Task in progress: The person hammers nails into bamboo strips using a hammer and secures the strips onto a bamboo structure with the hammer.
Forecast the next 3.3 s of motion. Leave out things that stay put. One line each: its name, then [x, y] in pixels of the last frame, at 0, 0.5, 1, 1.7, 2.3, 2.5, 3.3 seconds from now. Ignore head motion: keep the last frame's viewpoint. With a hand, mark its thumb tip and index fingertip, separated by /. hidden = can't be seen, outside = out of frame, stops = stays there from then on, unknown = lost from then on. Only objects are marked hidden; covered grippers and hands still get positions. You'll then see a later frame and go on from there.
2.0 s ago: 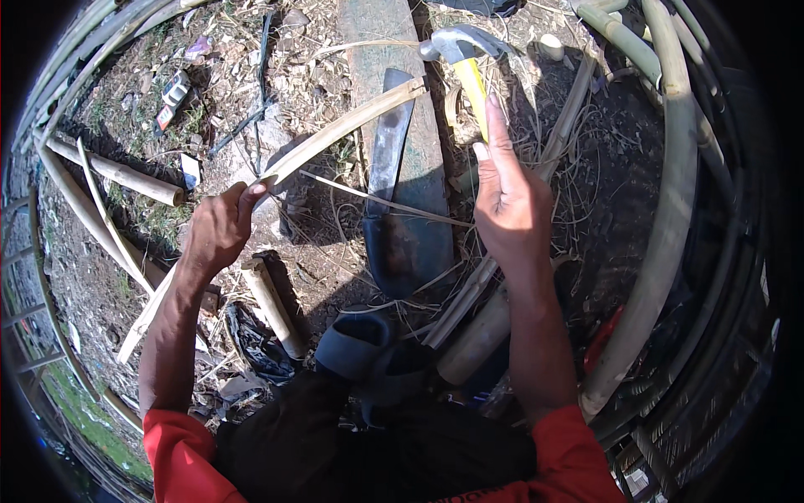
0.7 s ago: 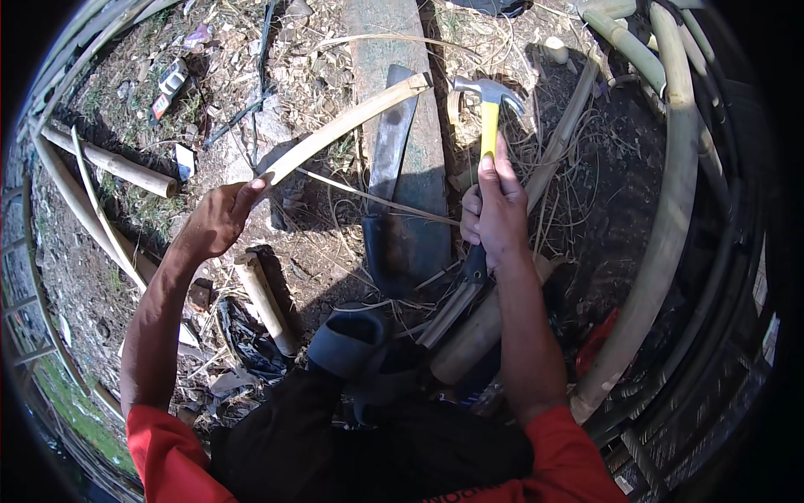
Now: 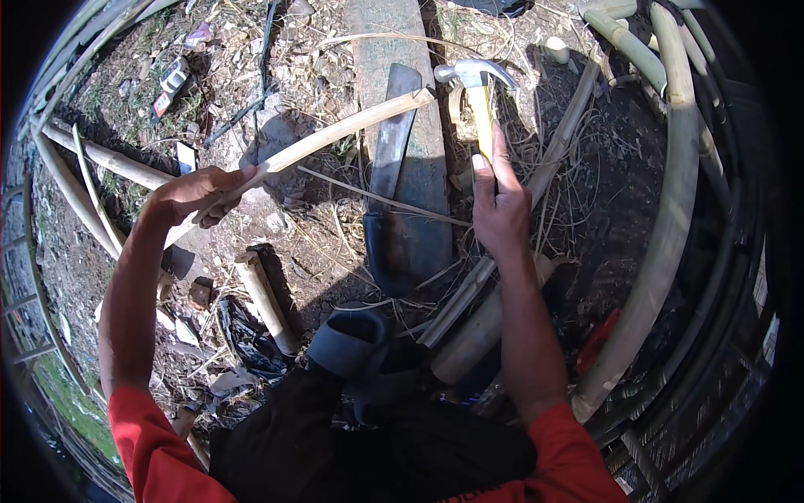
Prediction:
yellow-handled claw hammer: [482, 119] [456, 115] [485, 112] [489, 127] [619, 227] [644, 309] [676, 484]
flat split bamboo strip: [261, 171] [247, 159] [252, 156] [251, 166] [240, 185] [228, 239] [352, 443]
left hand: [251, 166]/[224, 203] [240, 143]/[206, 189] [243, 150]/[225, 183] [248, 161]/[244, 163] [219, 194]/[203, 189] [178, 259]/[165, 234] [311, 460]/[302, 453]
right hand: [480, 160]/[497, 126] [463, 171]/[472, 127] [481, 165]/[499, 117] [481, 190]/[507, 142] [580, 263]/[617, 232] [607, 347]/[637, 316] outside/[640, 494]

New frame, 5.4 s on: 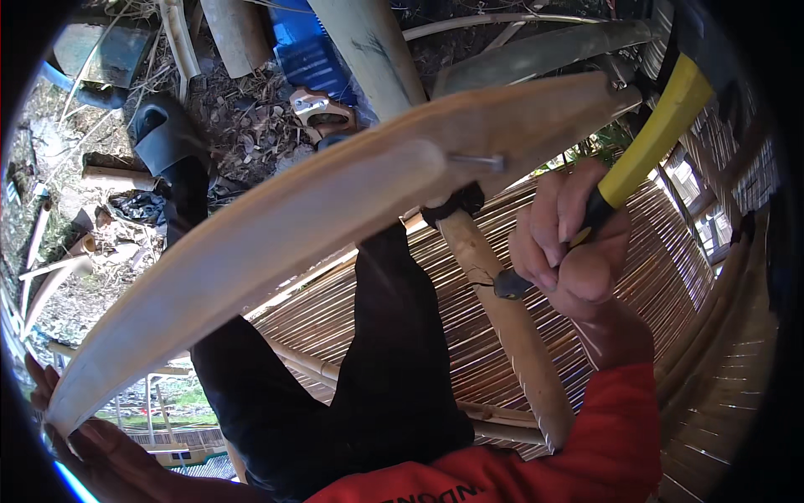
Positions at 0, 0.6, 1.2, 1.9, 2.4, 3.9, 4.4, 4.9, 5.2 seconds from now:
yellow-handled claw hammer: [653, 136] [635, 133] hidden hidden hidden [615, 90] [614, 84] [614, 89] [609, 82]
flat split bamboo strip: [301, 220] [484, 171] [535, 160] [512, 156] [522, 160] [542, 145] [543, 142] [540, 147] [536, 146]
left hand: [55, 410]/[35, 375] [505, 183]/[512, 190] [550, 165]/[537, 143] [511, 160]/[502, 143] [521, 161]/[515, 148] [514, 160]/[505, 146] [518, 161]/[506, 149] [520, 160]/[512, 147] [526, 161]/[517, 146]
right hand: [561, 280]/[570, 225] [600, 116]/[602, 119] [640, 89]/[641, 89] [589, 84]/[606, 88] [617, 91]/[620, 88] [594, 99]/[603, 112] [600, 100]/[613, 111] [600, 95]/[614, 107] [597, 93]/[611, 101]

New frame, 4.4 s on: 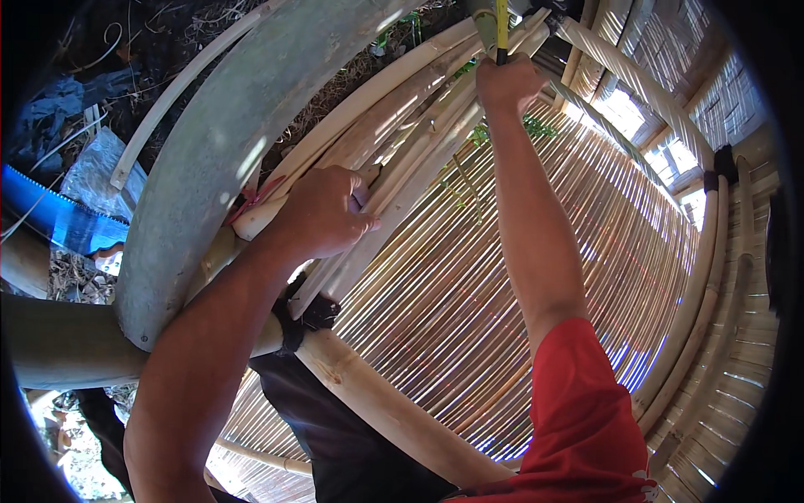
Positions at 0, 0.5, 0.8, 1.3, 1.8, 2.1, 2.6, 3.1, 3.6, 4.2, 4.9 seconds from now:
yellow-handled claw hammer: [502, 25] [504, 32] [495, 25] [491, 20] [491, 26] [533, 60] [345, 293] [332, 285] [346, 284] [470, 245] hidden
flat split bamboo strip: [408, 161] [411, 163] [403, 164] [406, 163] [414, 163] [399, 167] [405, 167] [406, 166] [411, 161] [404, 171] [411, 477]
left hand: [371, 220]/[352, 203] [375, 215]/[361, 194] [381, 220]/[366, 191] [377, 218]/[365, 187] [406, 241]/[368, 202] [393, 245]/[357, 203] [395, 226]/[369, 196] [404, 226]/[374, 191] [411, 227]/[385, 194] [397, 215]/[380, 190] [395, 485]/[385, 462]
right hand: [486, 56]/[510, 65] [485, 47]/[511, 56] [480, 46]/[504, 49] [484, 45]/[505, 52] [487, 48]/[509, 51] [512, 95]/[528, 91] [423, 337]/[357, 315] [412, 323]/[347, 298] [413, 339]/[343, 311] [446, 308]/[451, 261] unknown

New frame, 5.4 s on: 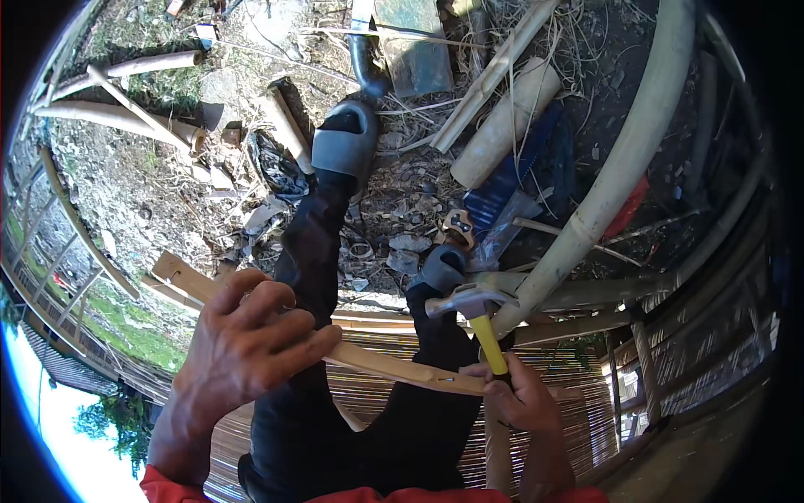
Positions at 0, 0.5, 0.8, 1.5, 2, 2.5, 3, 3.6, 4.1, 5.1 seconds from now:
yellow-handled claw hammer: [489, 342] outside [429, 5] [458, 74] [462, 58] [464, 56] [441, 66] [446, 55] [438, 67] [461, 32]
flat split bamboo strip: [345, 355] outside outside [334, 106] [335, 103] [336, 108] [331, 107] [333, 119] [336, 120] [294, 108]
right hand: [484, 381]/[487, 375] [233, 37]/[264, 21] [404, 38]/[415, 43] [473, 65]/[480, 82] [479, 55]/[484, 70] [482, 63]/[487, 83] [444, 76]/[451, 83] [456, 58]/[458, 84] [441, 77]/[455, 113] [495, 43]/[499, 33]

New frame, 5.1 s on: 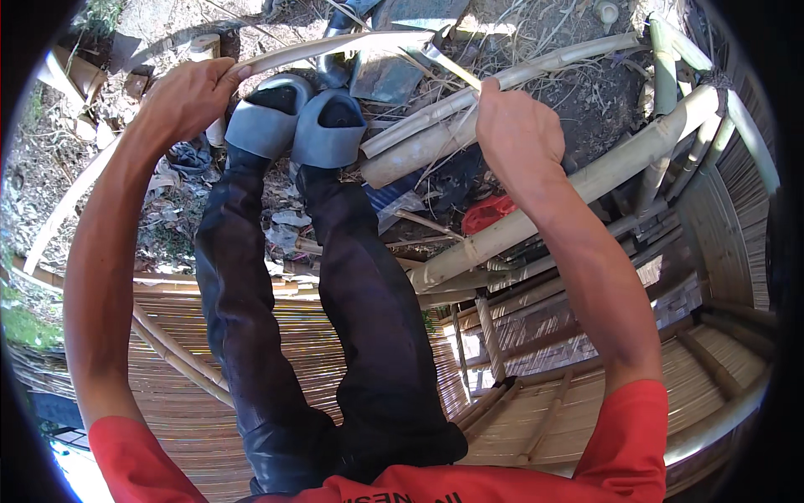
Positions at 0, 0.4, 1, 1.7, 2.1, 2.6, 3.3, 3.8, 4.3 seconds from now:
yellow-handled claw hammer: [462, 73] [463, 76] [475, 75] [436, 108] stops
flat split bamboo strip: [232, 73] [231, 25] [221, 46] [219, 75] [232, 47] [223, 41] [221, 31] [240, 20] [239, 14]
left hand: [248, 67]/[223, 87] [247, 17]/[215, 30] [222, 41]/[201, 54] [217, 73]/[193, 95] [229, 46]/[200, 66] [216, 45]/[213, 49] [206, 41]/[200, 62] [236, 19]/[210, 40] [222, 5]/outside
right hand: [491, 109]/[497, 96] [498, 95]/[511, 105] [486, 135]/[502, 133] [507, 88]/[512, 80] [463, 69]/[470, 72] [531, 41]/[536, 45] [690, 35]/[687, 34] [428, 198]/[430, 197] [493, 225]/[493, 226]

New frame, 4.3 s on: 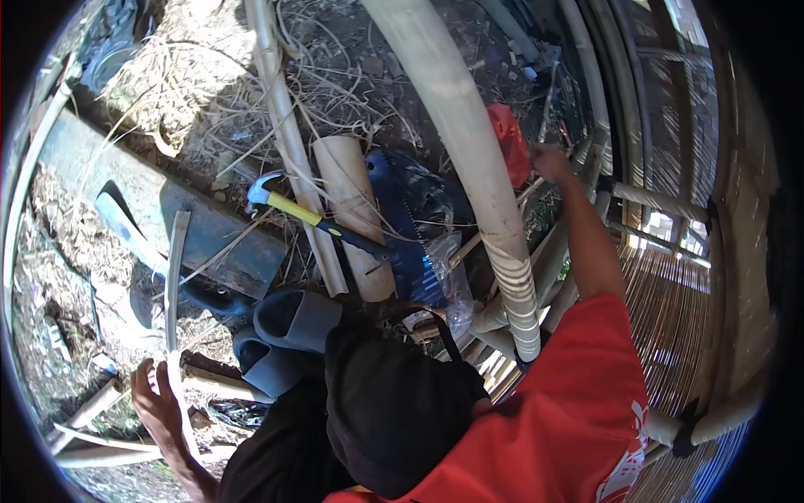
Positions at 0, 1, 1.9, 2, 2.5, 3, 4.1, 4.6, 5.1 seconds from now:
flat split bamboo strip: [172, 352] [179, 325] [176, 308] [181, 303] [172, 316] [187, 306] [171, 350] [178, 348] [179, 344]
metal nail: hidden hidden hidden hidden hidden hidden [372, 168] [231, 247] [226, 237]
left hand: [157, 365]/[151, 362] [181, 308]/[177, 307] [175, 303]/[174, 297] [175, 305]/[178, 301] [164, 314]/[166, 306] [184, 304]/[180, 294] [194, 241]/[189, 232] [218, 247]/[209, 244] [223, 242]/[214, 237]
right hand: [527, 152]/[531, 152] [532, 136]/[535, 135] [505, 145]/[501, 133] [517, 144]/[526, 128] [504, 151]/[505, 149] [498, 152]/[504, 152] [378, 195]/[387, 170] [237, 236]/[233, 225] [231, 238]/[233, 228]

